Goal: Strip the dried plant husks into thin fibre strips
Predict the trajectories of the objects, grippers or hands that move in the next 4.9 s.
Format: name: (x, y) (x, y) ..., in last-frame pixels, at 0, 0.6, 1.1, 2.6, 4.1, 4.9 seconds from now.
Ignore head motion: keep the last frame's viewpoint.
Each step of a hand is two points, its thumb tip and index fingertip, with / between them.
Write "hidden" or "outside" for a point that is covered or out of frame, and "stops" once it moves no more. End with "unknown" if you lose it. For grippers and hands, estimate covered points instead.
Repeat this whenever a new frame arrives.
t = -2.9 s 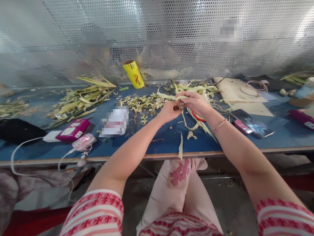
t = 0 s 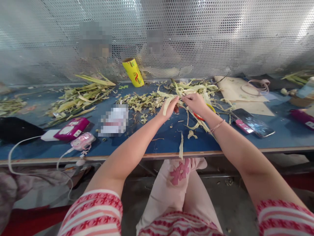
pale green dried husk strip: (175, 97) (180, 101) (182, 103) (180, 101) (182, 93) (186, 93)
left hand: (180, 94)/(180, 106) (180, 97)/(185, 109) (183, 101)/(183, 109) (176, 102)/(177, 99) (181, 99)/(179, 91) (185, 107)/(184, 87)
right hand: (181, 97)/(189, 104) (186, 89)/(183, 90) (185, 85)/(182, 101) (180, 100)/(184, 102) (185, 88)/(185, 99) (186, 85)/(183, 93)

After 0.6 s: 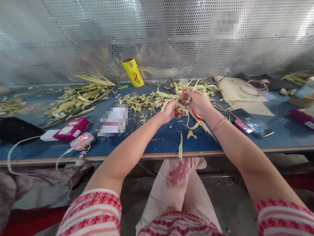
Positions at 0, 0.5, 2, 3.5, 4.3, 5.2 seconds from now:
pale green dried husk strip: (180, 101) (182, 103) (179, 101) (181, 93) (186, 93) (188, 94)
left hand: (179, 98)/(184, 109) (182, 101)/(183, 109) (176, 102)/(176, 99) (180, 99)/(179, 91) (185, 107)/(183, 87) (188, 117)/(186, 97)
right hand: (185, 89)/(182, 91) (184, 85)/(181, 101) (180, 100)/(183, 102) (185, 88)/(185, 99) (185, 85)/(182, 94) (192, 79)/(187, 85)

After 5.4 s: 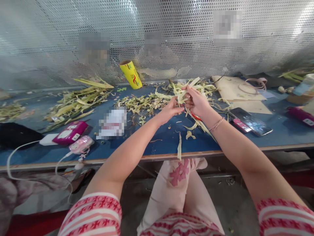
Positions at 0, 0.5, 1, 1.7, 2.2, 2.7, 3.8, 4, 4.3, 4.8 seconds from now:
pale green dried husk strip: (182, 96) (177, 100) (174, 97) (176, 99) (177, 98) (176, 96) (179, 97) stops
left hand: (185, 107)/(183, 96) (176, 94)/(180, 95) (173, 95)/(175, 98) (174, 94)/(177, 99) (176, 93)/(178, 99) (172, 91)/(172, 98) (175, 93)/(176, 99) (172, 91)/(173, 99) (175, 92)/(174, 101) (179, 102)/(181, 106)
right hand: (185, 82)/(183, 89) (177, 91)/(178, 95) (176, 95)/(178, 100) (176, 93)/(179, 99) (178, 92)/(180, 97) (179, 89)/(180, 95) (184, 88)/(186, 92) (183, 87)/(186, 91) (186, 86)/(187, 91) (188, 85)/(191, 91)

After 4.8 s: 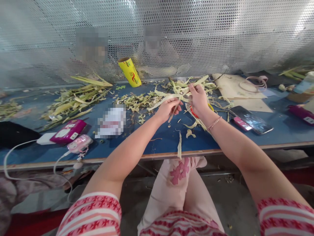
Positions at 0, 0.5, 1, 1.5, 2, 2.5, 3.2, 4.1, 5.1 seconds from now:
left hand: (179, 100)/(181, 104) (180, 102)/(182, 104) (183, 103)/(180, 101) (178, 93)/(177, 98) (180, 96)/(177, 101) (178, 95)/(176, 99) (177, 91)/(174, 98) (173, 89)/(172, 96) (169, 97)/(175, 93)
right hand: (189, 83)/(191, 89) (186, 82)/(189, 89) (186, 82)/(188, 89) (178, 87)/(180, 95) (177, 89)/(187, 97) (180, 87)/(189, 94) (181, 87)/(190, 94) (182, 86)/(191, 92) (183, 92)/(185, 95)

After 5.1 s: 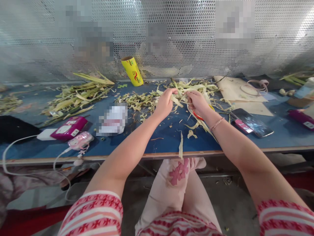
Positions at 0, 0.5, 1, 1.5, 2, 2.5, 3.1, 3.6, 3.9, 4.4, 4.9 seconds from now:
pale green dried husk strip: (179, 98) (180, 102) (182, 101) (184, 104) (183, 102) (183, 102) (182, 100) (177, 100) (176, 100) (175, 101) (174, 103)
left hand: (171, 97)/(178, 93) (175, 107)/(176, 106) (176, 106)/(178, 105) (180, 109)/(182, 108) (181, 105)/(179, 105) (185, 106)/(181, 108) (181, 103)/(178, 105) (175, 96)/(173, 97) stops
right hand: (186, 92)/(187, 95) (186, 92)/(186, 95) (186, 92)/(186, 94) (186, 92)/(187, 95) (187, 94)/(186, 96) (186, 93)/(184, 96) (186, 92)/(189, 97) (181, 102)/(176, 103) (179, 107)/(173, 102) (178, 105)/(172, 103) (176, 107)/(172, 105)

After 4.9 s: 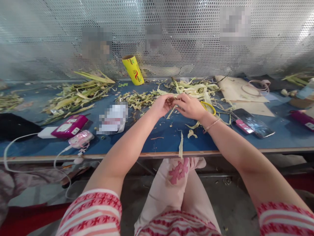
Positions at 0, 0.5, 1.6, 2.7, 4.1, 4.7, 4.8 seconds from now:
pale green dried husk strip: (175, 103) (178, 102) (181, 99) stops
left hand: (173, 95)/(171, 97) (175, 95)/(173, 96) (179, 98)/(177, 99) (183, 101)/(179, 103) (184, 103)/(183, 105) (173, 92)/(179, 97) (173, 93)/(178, 97)
right hand: (176, 106)/(172, 105) (178, 103)/(171, 103) (181, 93)/(185, 97) (180, 96)/(181, 99) (179, 97)/(175, 98) (186, 86)/(178, 90) (185, 87)/(179, 92)

